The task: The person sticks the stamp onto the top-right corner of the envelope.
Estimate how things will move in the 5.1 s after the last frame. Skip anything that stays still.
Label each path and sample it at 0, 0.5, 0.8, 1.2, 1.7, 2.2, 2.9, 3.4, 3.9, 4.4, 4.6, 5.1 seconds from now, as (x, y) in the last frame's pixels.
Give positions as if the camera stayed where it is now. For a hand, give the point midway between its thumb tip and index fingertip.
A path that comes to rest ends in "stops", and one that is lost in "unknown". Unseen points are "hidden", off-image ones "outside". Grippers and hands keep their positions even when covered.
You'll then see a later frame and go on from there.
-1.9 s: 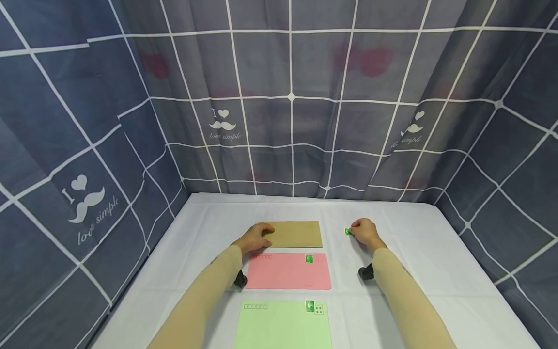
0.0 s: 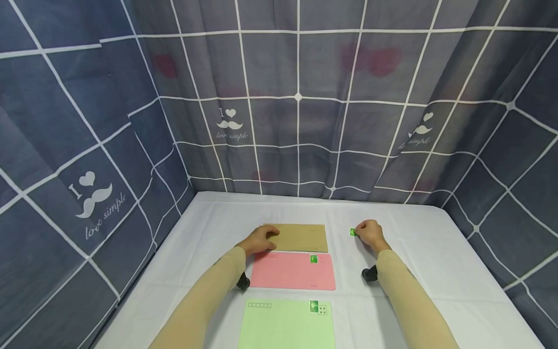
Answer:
small green postage stamp: (353, 232) (353, 231) (353, 232) (352, 231) (350, 229) (343, 228) (332, 226) (324, 227) (317, 228) stops
right hand: (357, 234) (357, 233) (356, 233) (356, 231) (353, 229) (347, 227) (334, 225) (326, 226) (319, 226) (316, 228) stops

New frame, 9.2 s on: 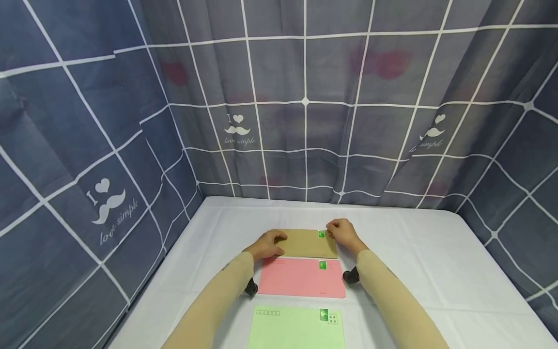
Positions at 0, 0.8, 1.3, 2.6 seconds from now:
right hand: (327, 228) (320, 243) stops

